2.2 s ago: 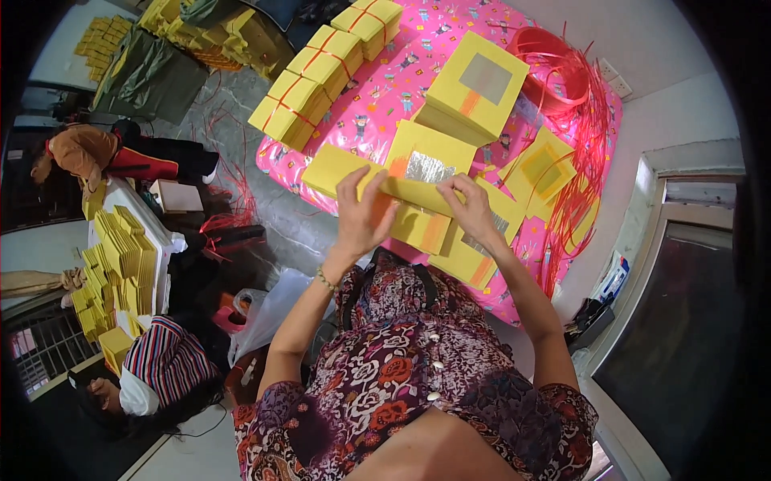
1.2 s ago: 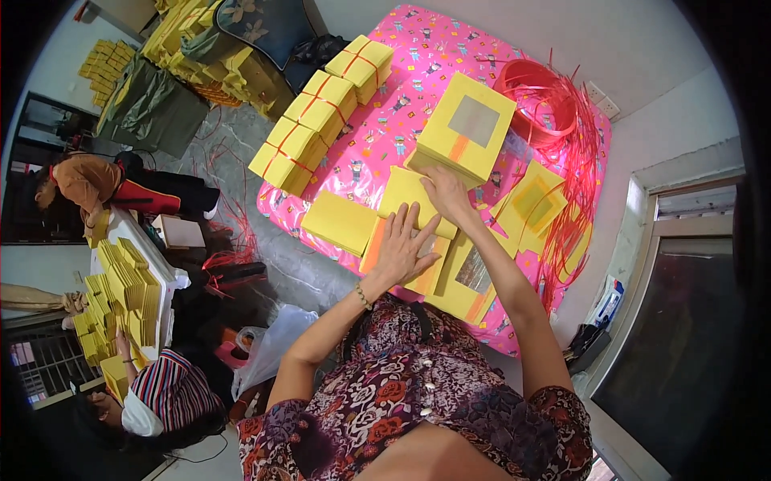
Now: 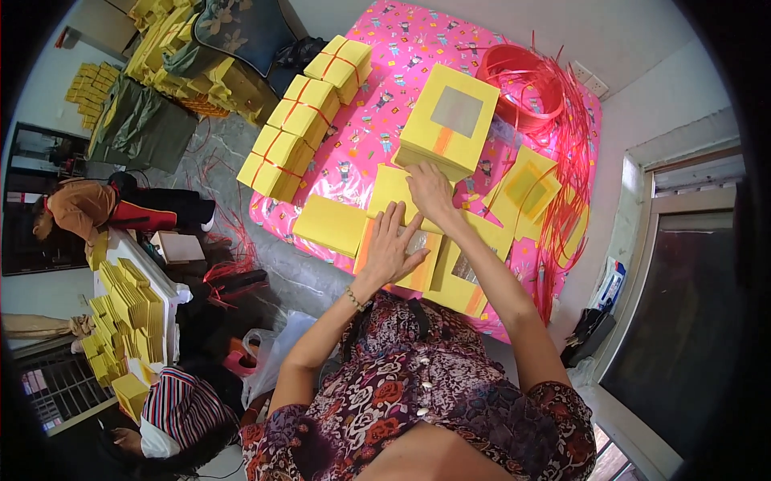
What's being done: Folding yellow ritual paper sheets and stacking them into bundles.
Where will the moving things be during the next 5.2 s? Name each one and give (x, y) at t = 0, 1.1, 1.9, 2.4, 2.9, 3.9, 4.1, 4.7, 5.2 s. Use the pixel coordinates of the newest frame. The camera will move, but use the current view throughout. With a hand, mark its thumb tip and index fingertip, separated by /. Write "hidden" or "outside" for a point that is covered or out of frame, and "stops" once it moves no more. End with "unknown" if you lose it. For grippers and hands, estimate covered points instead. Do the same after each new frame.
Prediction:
yellow ritual paper with silver foil: (401, 196) (403, 195) (412, 196) (413, 195) (414, 196) (411, 193) (408, 193) (328, 214) (336, 222)
left hand: (426, 251)/(419, 212) (428, 255)/(414, 214) (416, 261)/(407, 214) (406, 261)/(402, 217) (389, 253)/(390, 216) (409, 228)/(404, 223) (405, 210)/(403, 211) (319, 227)/(317, 225) (327, 235)/(322, 232)
right hand: (408, 180)/(409, 170) (415, 197)/(414, 181) unknown

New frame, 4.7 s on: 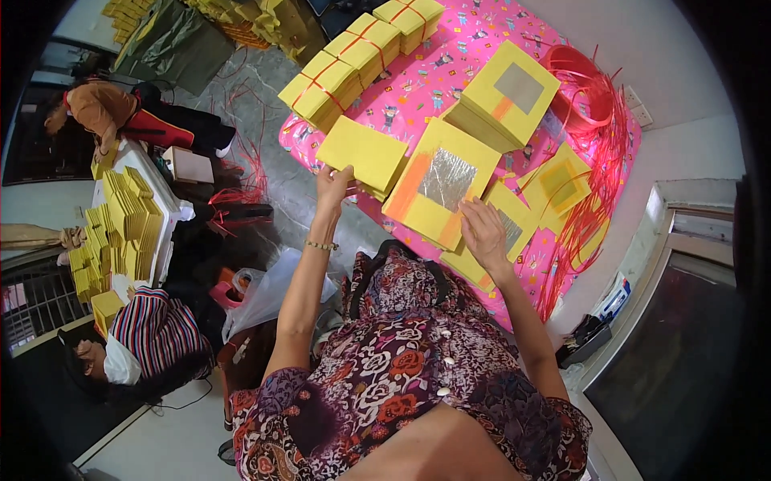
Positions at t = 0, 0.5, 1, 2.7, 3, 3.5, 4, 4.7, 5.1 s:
yellow ritual paper with silver foil: (442, 183) (442, 183) (442, 183) (444, 171) (444, 171) (445, 172) (450, 173) (456, 162) (462, 147)
left hand: (350, 164)/(348, 162) (354, 175)/(349, 172) (357, 176)/(344, 172) (403, 229)/(408, 198) (395, 223)/(406, 197) (397, 221)/(407, 197) (396, 223)/(407, 198) (423, 194)/(419, 167) (460, 212)/(469, 175)
right hand: (466, 220)/(464, 205) (466, 222)/(462, 206) (466, 222)/(463, 207) (445, 233)/(446, 233) (447, 231)/(446, 230) (448, 229)/(447, 229) (448, 229)/(447, 230) (466, 197)/(467, 197) (484, 147)/(488, 148)

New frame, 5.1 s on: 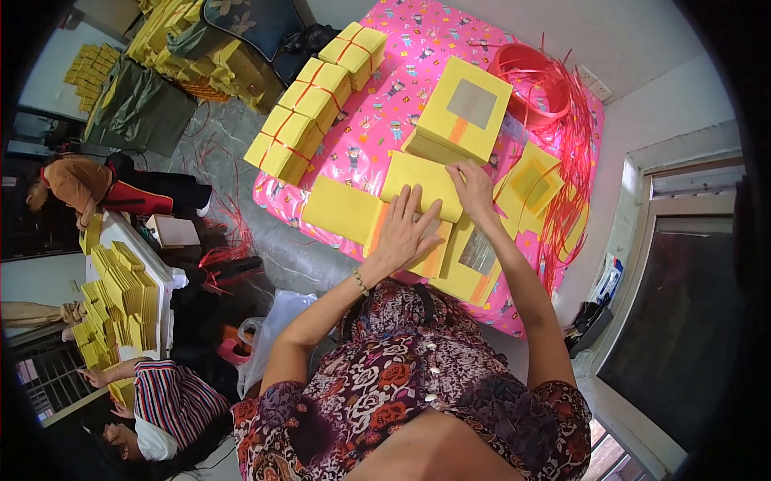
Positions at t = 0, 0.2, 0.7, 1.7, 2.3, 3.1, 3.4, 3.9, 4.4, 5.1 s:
left hand: (438, 238)/(439, 201) (440, 236)/(438, 198) (438, 235)/(436, 198) (437, 242)/(425, 201) (435, 245)/(422, 202) (430, 246)/(420, 205) (429, 251)/(419, 205) (418, 250)/(412, 207) (410, 248)/(409, 208) (408, 244)/(405, 201)
right hand: (449, 169)/(453, 169) (447, 169)/(452, 168) (427, 167)/(426, 157) (423, 172)/(422, 163) (422, 173)/(422, 163) (426, 230)/(426, 204) (426, 244)/(427, 208) (425, 249)/(428, 209) (424, 248)/(421, 214) (430, 245)/(425, 211)

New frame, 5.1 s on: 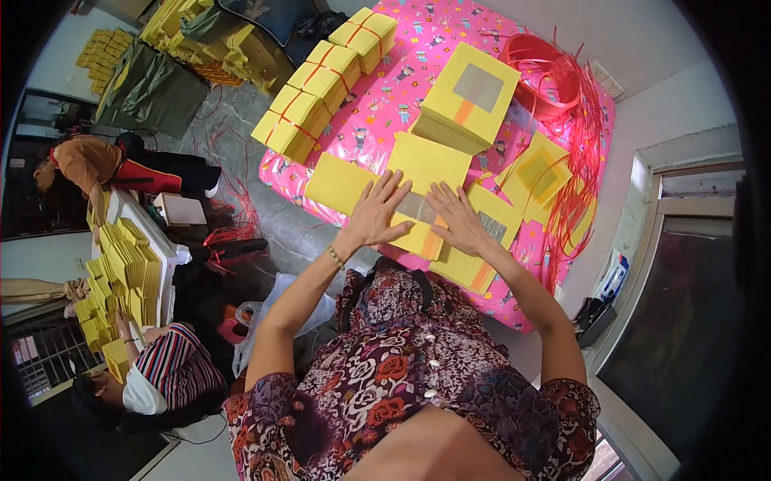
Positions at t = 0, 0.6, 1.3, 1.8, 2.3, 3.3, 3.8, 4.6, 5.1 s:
yellow ritual paper with silver foil: (428, 165) (429, 165) (426, 163) (416, 156) (339, 183) (348, 187) (344, 187) stops
yellow ritual paper with silver foil: (417, 219) (417, 219) (417, 219) (417, 219) (417, 219) (417, 219) (417, 219) (412, 195) (416, 192)
left hand: (410, 225)/(408, 182) (409, 222)/(410, 183) (418, 199)/(409, 185) (411, 171)/(408, 176) (332, 196)/(335, 198) (338, 200)/(330, 203) (333, 201)/(312, 202) (378, 237)/(371, 212) (376, 230)/(374, 212)
right hand: (432, 228)/(429, 193) (435, 227)/(434, 194) (437, 199)/(437, 185) (443, 193)/(439, 178) (445, 211)/(440, 199) (442, 215)/(436, 202) (436, 237)/(434, 220) (424, 245)/(427, 241) (429, 238)/(429, 236)

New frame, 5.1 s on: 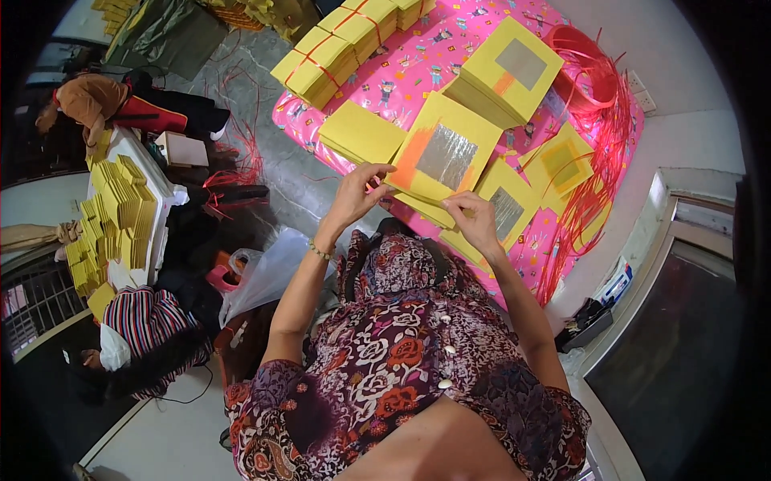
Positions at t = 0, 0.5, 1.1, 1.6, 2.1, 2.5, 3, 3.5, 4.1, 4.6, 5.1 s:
yellow ritual paper with silver foil: (445, 154) (444, 153) (455, 151) (468, 124) (463, 116) (460, 113) (458, 111) (462, 111) stops
left hand: (392, 188)/(392, 169) (392, 189)/(392, 168) (407, 182)/(394, 170) (437, 190)/(448, 159) (456, 184)/(466, 146) (456, 182)/(465, 144) (457, 180)/(464, 147) (456, 188)/(460, 150) (453, 192)/(459, 152) (451, 195)/(450, 152) (449, 193)/(450, 154)
right hand: (446, 205)/(446, 203) (447, 204)/(447, 203) (440, 208)/(445, 194) (476, 144)/(477, 140) (475, 122)/(478, 115) (464, 117)/(463, 108) (460, 117)/(459, 107) stops

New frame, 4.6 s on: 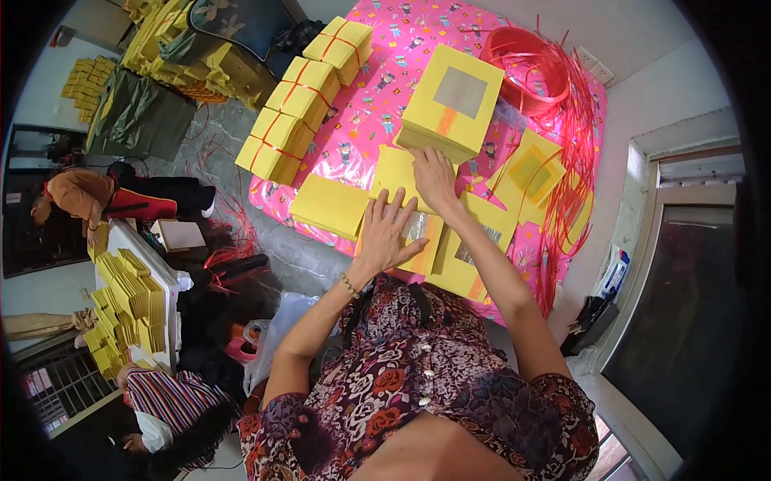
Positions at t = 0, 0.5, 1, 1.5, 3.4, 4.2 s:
left hand: (425, 240)/(414, 200) (421, 239)/(414, 202) (419, 239)/(415, 202) (416, 237)/(413, 200) (387, 207)/(388, 182) (388, 188)/(386, 185)
right hand: (415, 164)/(412, 150) (415, 166)/(411, 149) (417, 164)/(412, 147) (426, 232)/(423, 203) (421, 214)/(416, 191) (424, 213)/(419, 190)

